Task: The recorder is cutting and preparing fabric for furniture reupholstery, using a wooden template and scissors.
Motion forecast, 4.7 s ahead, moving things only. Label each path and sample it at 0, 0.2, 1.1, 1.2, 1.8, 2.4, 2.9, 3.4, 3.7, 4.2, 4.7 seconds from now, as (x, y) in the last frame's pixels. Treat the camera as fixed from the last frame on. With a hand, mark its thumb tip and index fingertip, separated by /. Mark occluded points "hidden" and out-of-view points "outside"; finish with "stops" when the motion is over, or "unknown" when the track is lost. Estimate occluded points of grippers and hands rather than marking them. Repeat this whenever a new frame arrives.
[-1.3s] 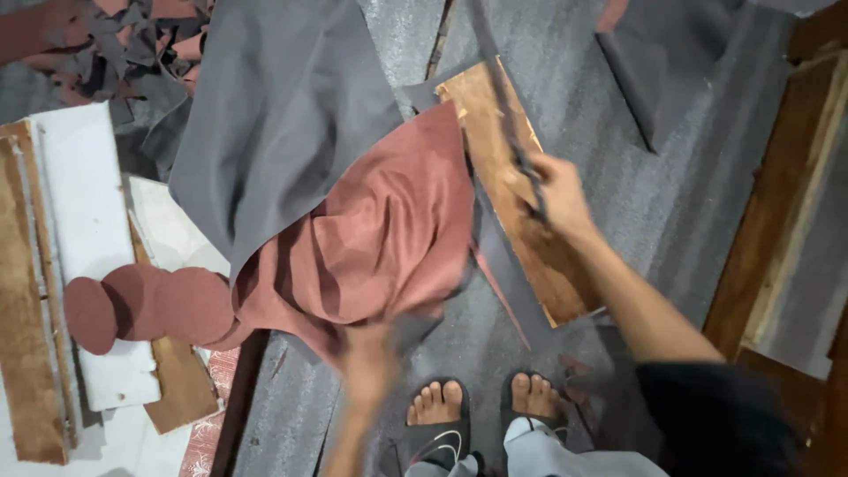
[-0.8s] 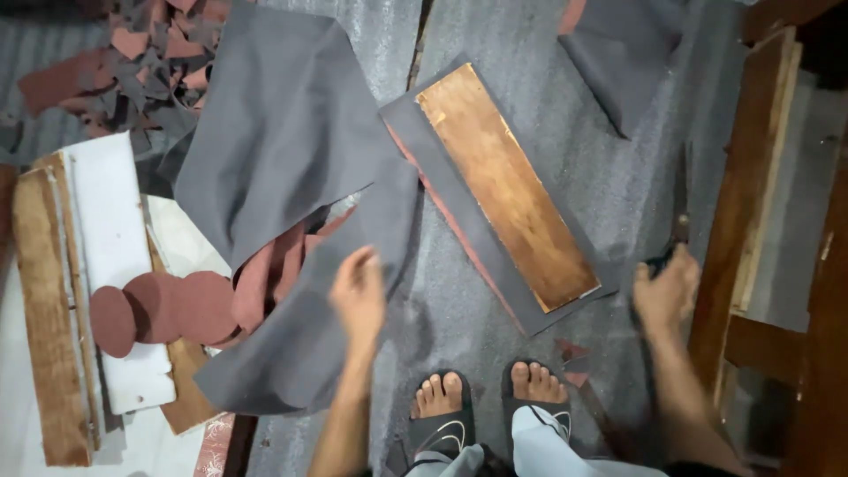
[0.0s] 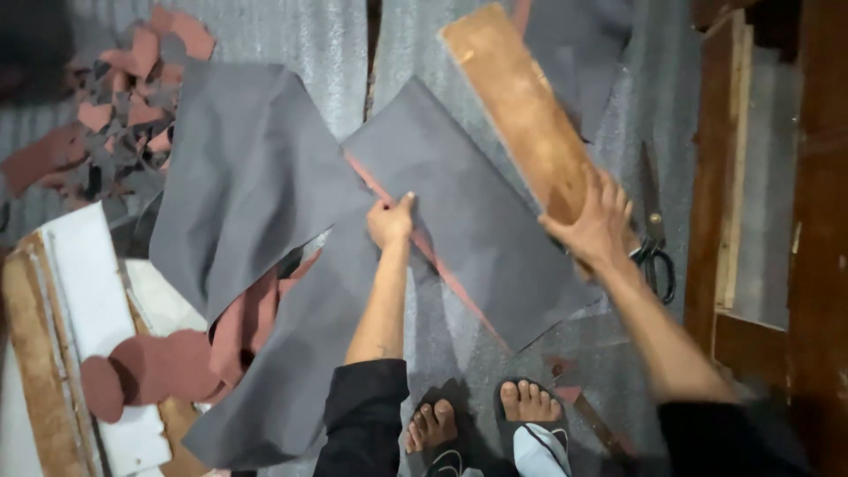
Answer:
large black-handled scissors: (655, 223) (655, 223) (655, 223) (655, 223) (703, 208) (594, 387) (610, 388) (585, 351) (588, 343) (575, 317) (572, 303)
wooden template board: (530, 126) (567, 128) (693, 132) stops
folded gray fabric rectangle with red edge: (470, 215) (455, 214) (451, 177) (456, 180) (454, 172) (448, 184) (449, 187) (453, 191) (467, 193) (481, 201) (483, 220)
left hand: (410, 195)/(398, 207) (388, 192)/(381, 198) (530, 288)/(562, 297) (533, 275)/(572, 284) (515, 264)/(537, 268) (535, 270)/(555, 272) (532, 273)/(553, 274) (537, 286)/(552, 293) (540, 304)/(554, 310) (537, 330)/(553, 347) (529, 355)/(545, 362)
right hand: (539, 224)/(588, 165) (560, 222)/(603, 176) (558, 268)/(560, 273) (559, 276)/(563, 281) (668, 259)/(696, 244) (611, 455)/(614, 450) (621, 441)/(602, 444) (605, 389)/(574, 403) (614, 376)/(571, 394) (609, 347)/(565, 372) (606, 321)/(560, 349)

